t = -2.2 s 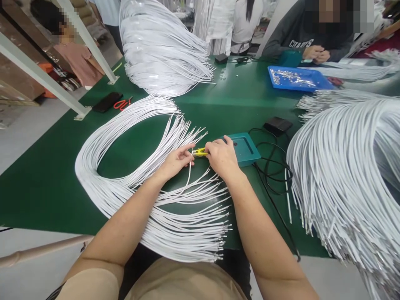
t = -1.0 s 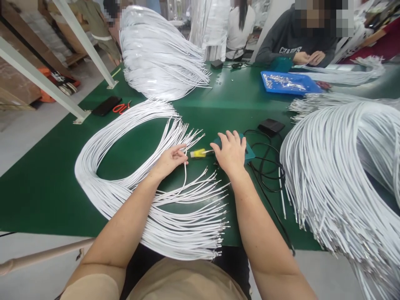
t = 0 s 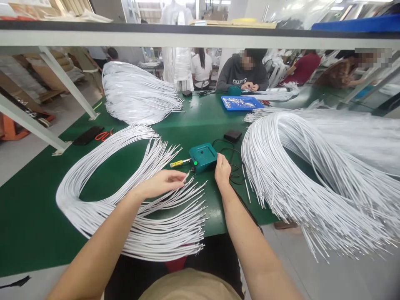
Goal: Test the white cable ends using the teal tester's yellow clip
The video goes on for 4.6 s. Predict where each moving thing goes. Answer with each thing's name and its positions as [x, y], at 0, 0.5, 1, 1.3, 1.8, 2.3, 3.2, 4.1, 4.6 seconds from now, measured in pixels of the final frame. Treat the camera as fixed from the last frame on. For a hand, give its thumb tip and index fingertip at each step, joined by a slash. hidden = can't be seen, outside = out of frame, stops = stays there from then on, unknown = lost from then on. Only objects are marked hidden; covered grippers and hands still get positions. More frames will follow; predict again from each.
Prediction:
bunch of white cables: [148, 163] [148, 163] [144, 170] [143, 173] [123, 167] [119, 151] [160, 170] stops
left hand: [182, 183]/[186, 177] [163, 237]/[168, 224] [151, 179]/[141, 168] [150, 175]/[145, 168] [136, 158]/[134, 163] [132, 131]/[141, 128] [170, 167]/[168, 166] [168, 167]/[164, 164] [167, 169]/[164, 167]
right hand: [221, 155]/[215, 153] [222, 154]/[217, 153] [221, 155]/[217, 153] [221, 154]/[218, 152] [222, 154]/[218, 153] [221, 155]/[218, 153] [167, 157]/[170, 161] [169, 157]/[170, 163] [165, 161]/[168, 164]

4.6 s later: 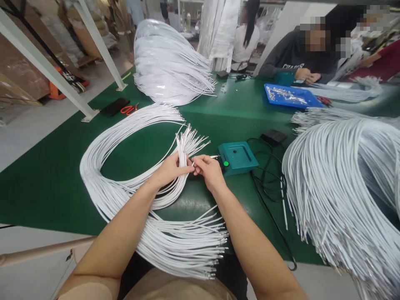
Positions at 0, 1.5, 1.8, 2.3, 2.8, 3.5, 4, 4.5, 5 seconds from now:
left hand: [193, 168]/[189, 164] [195, 166]/[193, 154] [194, 170]/[195, 157] [195, 164]/[193, 154] [195, 163]/[194, 155] [197, 163]/[195, 156] [193, 162]/[191, 157] [192, 160]/[190, 154] [193, 163]/[187, 159]
right hand: [193, 158]/[194, 162] [196, 159]/[194, 164] [194, 163]/[193, 166] [206, 158]/[206, 159] [211, 157]/[206, 159] [222, 149]/[226, 141] [190, 169]/[186, 167] [185, 176]/[188, 179] [193, 177]/[190, 178]

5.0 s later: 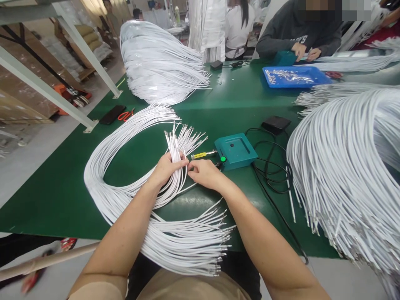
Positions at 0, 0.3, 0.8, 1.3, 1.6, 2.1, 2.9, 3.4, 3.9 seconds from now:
right hand: [190, 175]/[188, 177] [189, 170]/[189, 175] [188, 154]/[190, 164] [190, 156]/[189, 160] [186, 157]/[187, 160] [189, 157]/[187, 157] [188, 153]/[189, 159] [190, 158]/[188, 160] [205, 153]/[202, 156]

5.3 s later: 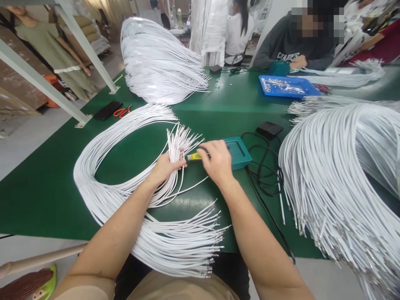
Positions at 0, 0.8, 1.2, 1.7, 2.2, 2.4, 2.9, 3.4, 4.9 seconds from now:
left hand: [187, 161]/[184, 152] [186, 162]/[185, 156] [188, 163]/[186, 160] [188, 164]/[183, 162] [188, 164]/[182, 163] [188, 164]/[182, 163] [189, 164]/[185, 162] [189, 164]/[182, 163] [190, 170]/[185, 163]
right hand: [199, 151]/[199, 150] [190, 162]/[189, 169] [186, 156]/[187, 157] [185, 155]/[189, 158] [187, 153]/[189, 156] [188, 153]/[189, 158] [189, 154]/[187, 152] [191, 156]/[188, 157] [187, 159]/[188, 162]

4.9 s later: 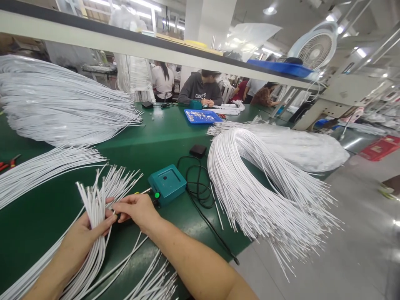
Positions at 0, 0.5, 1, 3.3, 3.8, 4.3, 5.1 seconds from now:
bunch of white cables: [97, 223] [100, 224] [96, 220] hidden [89, 219] [92, 217] [101, 213]
left hand: [119, 217]/[113, 209] [119, 219]/[117, 205] [119, 211]/[118, 200] unknown
right hand: [109, 206]/[115, 207] [117, 207]/[113, 211] [121, 205]/[123, 202] [122, 198]/[121, 202] [113, 200]/[113, 201] [118, 195]/[115, 198] [136, 191]/[132, 196]

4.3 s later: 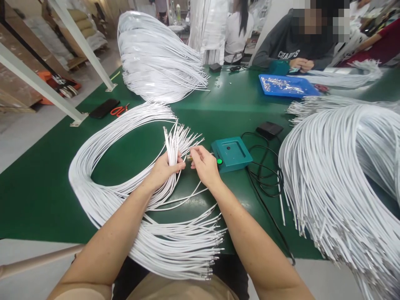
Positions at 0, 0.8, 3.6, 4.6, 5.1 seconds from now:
yellow test clip: hidden [192, 157] [202, 156] hidden hidden
right hand: [192, 153]/[188, 155] [203, 155]/[199, 158] [188, 166]/[187, 170] [183, 157]/[187, 162] [186, 152]/[188, 157]

